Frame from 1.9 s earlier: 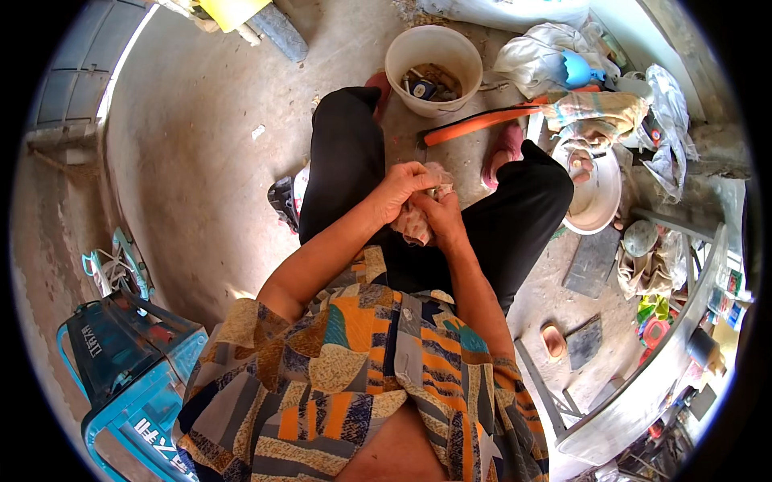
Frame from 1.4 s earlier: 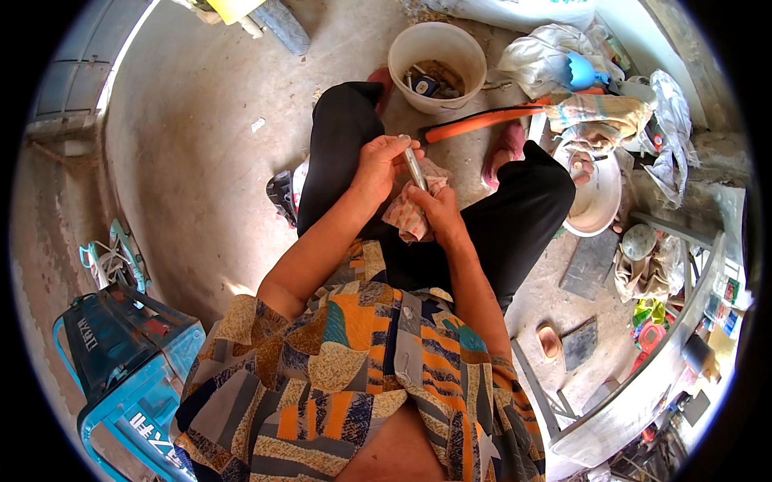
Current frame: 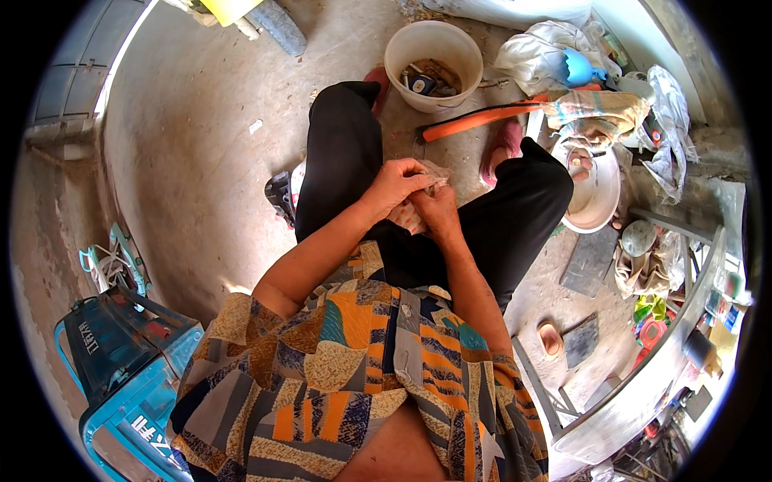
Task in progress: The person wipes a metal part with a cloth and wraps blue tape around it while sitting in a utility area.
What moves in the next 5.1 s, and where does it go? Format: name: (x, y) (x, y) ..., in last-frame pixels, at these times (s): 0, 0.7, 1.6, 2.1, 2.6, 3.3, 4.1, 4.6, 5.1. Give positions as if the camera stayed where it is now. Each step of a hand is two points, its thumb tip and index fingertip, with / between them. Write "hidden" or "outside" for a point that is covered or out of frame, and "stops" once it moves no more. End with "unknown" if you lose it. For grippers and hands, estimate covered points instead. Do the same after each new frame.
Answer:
silver metal expansion bolt: (428, 188) (418, 180) (421, 176) (431, 180) (426, 172) (423, 173) (427, 166) (424, 168) (419, 169)
left hand: (430, 180)/(433, 177) (417, 158)/(418, 160) (418, 153)/(423, 156) (428, 171)/(436, 172) (417, 154)/(429, 157) (421, 161)/(429, 162) (423, 158)/(436, 161) (421, 162)/(432, 168) (410, 147)/(422, 142)

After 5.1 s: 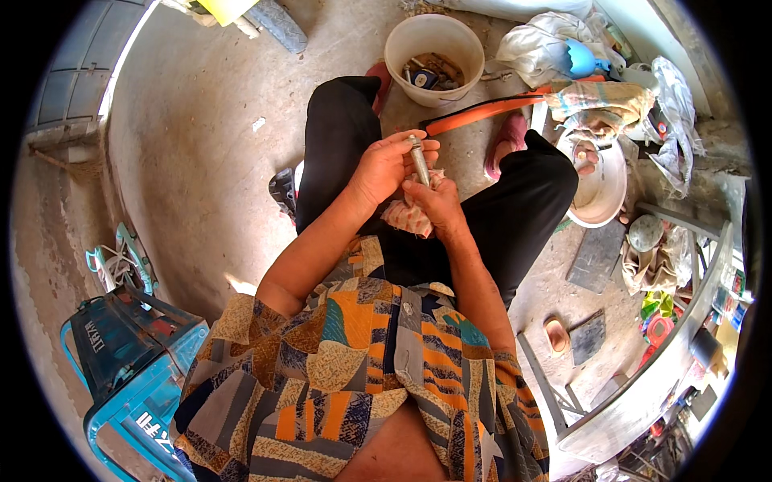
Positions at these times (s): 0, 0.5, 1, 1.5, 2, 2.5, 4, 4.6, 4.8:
left hand: (410, 140)/(423, 135) (411, 144)/(420, 143) (419, 152)/(419, 148) (419, 149)/(425, 151) (420, 153)/(427, 151) (421, 153)/(428, 152) (422, 156)/(430, 157) stops

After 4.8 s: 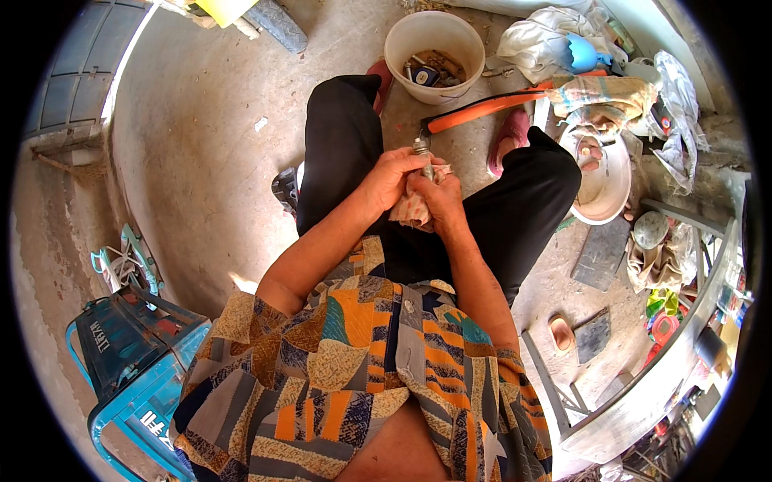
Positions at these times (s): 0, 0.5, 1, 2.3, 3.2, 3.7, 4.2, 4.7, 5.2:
silver metal expansion bolt: (426, 165) (425, 165) (424, 161) (418, 150) (401, 142) (440, 169) (444, 165) (445, 165) (445, 157)
pink patterned cloth rag: (414, 201) (413, 201) (413, 201) (411, 202) (425, 186) (431, 157) (431, 158) (432, 158) (424, 155)
left hand: (424, 156)/(432, 158) (423, 158)/(429, 160) (421, 156)/(430, 159) (422, 156)/(432, 157) (411, 145)/(411, 145) (434, 182)/(434, 166) (428, 174)/(432, 187) (427, 175)/(428, 183) (422, 166)/(429, 182)
right hand: (413, 177)/(413, 174) (412, 179)/(412, 174) (412, 178)/(412, 173) (411, 180)/(410, 176) (434, 166)/(424, 166) (447, 166)/(444, 155) (451, 157)/(449, 146) (451, 154)/(452, 149) (441, 154)/(442, 155)

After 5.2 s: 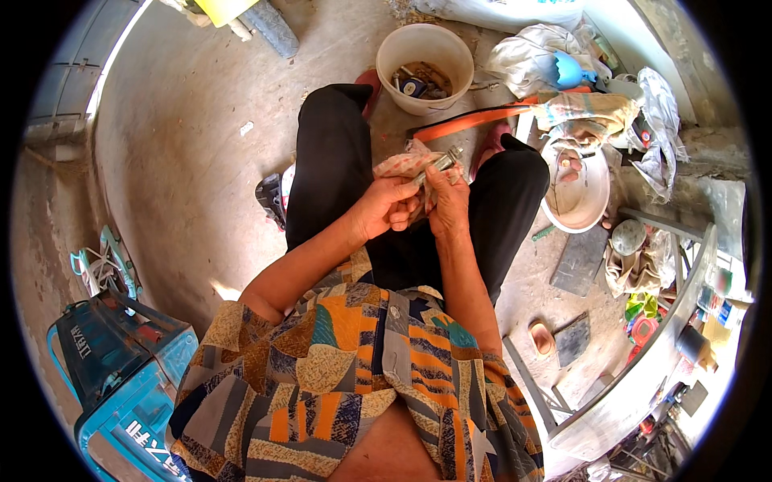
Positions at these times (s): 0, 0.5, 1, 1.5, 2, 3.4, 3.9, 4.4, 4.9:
silver metal expansion bolt: (434, 167) (432, 175) (429, 170) (426, 173) (431, 172) (368, 149) (363, 153) (361, 150) (369, 152)
pink patterned cloth rag: (414, 165) (420, 166) (414, 165) (414, 166) (417, 168) (370, 153) (351, 160) stops
left hand: (412, 176)/(418, 191) (410, 176)/(417, 199) (399, 172)/(410, 195) (401, 173)/(412, 193) (403, 178)/(412, 191) (361, 159)/(378, 161) (349, 154)/(363, 177) (357, 158)/(368, 177) (359, 164)/(370, 181)
right hand: (431, 165)/(431, 165) (445, 164)/(445, 158) (425, 168)/(425, 167) (430, 168)/(429, 164) (434, 167)/(433, 164) (363, 148)/(363, 154) (365, 143)/(357, 151) (354, 141)/(351, 144) (363, 142)/(358, 149)

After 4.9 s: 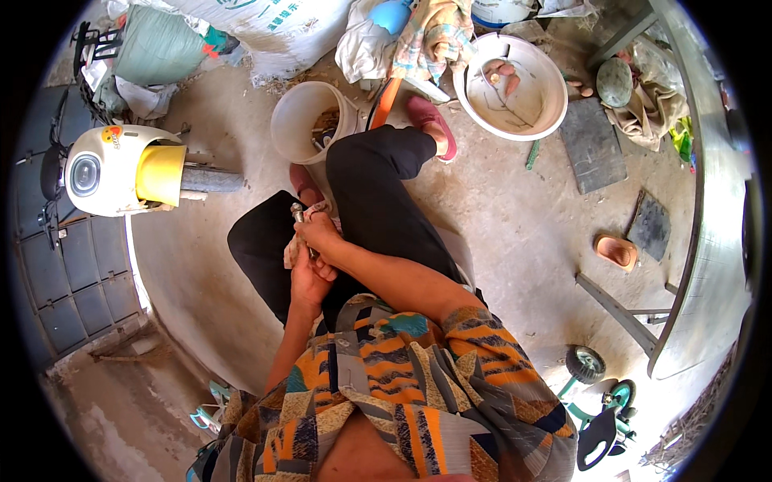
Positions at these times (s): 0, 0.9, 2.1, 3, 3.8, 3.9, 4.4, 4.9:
silver metal expansion bolt: (303, 227) (334, 212) (342, 209) (341, 210) (347, 210) (346, 212) (345, 211) (350, 215)
pink patterned cloth rag: (298, 241) (322, 219) (327, 221) (326, 224) (333, 213) (331, 215) (326, 219) (332, 216)
left hand: (301, 240)/(315, 247) (337, 237)/(341, 235) (346, 235)/(350, 235) (340, 234)/(348, 237) (341, 234)/(349, 236) (340, 235)/(350, 238) (338, 234)/(351, 238) (353, 239)/(356, 240)
right hand: (294, 223)/(300, 228) (330, 209)/(326, 205) (335, 213)/(333, 212) (333, 219)/(332, 214) (340, 203)/(337, 198) (339, 205)/(336, 199) (335, 213)/(333, 206) (340, 202)/(338, 201)

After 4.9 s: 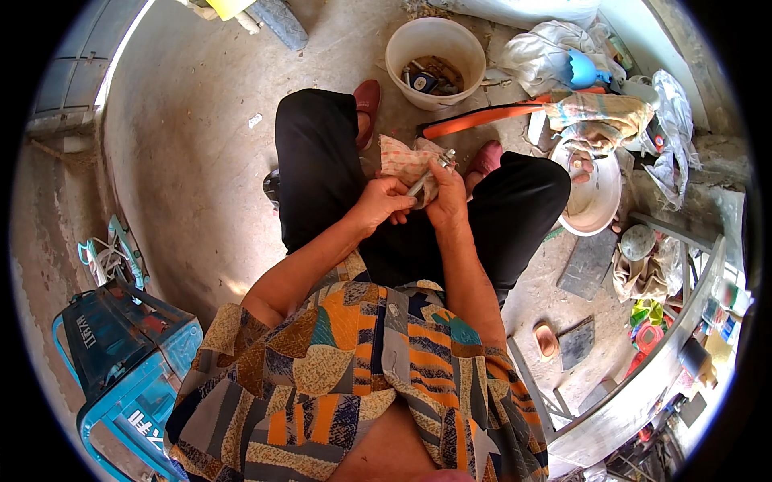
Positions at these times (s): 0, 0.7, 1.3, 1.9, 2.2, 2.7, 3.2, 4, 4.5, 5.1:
silver metal expansion bolt: (428, 176) (430, 164) (394, 178) (388, 171) (391, 174) (396, 178) (388, 168) (397, 176) (385, 169) (397, 176)
pink patterned cloth rag: (410, 163) (405, 172) (405, 169) (400, 175) stops
left hand: (413, 198)/(410, 199) (402, 182)/(402, 195) (388, 160)/(394, 158) (374, 151)/(377, 147) (380, 156)/(382, 154) (392, 164)/(395, 162) (370, 147)/(377, 145) (389, 163)/(394, 162) (370, 147)/(380, 148) (392, 162)/(401, 161)
right hand: (431, 159)/(427, 155) (417, 168)/(415, 166) (392, 192)/(396, 187) (392, 189)/(401, 188) (392, 189)/(405, 189) (394, 186)/(403, 186) stops

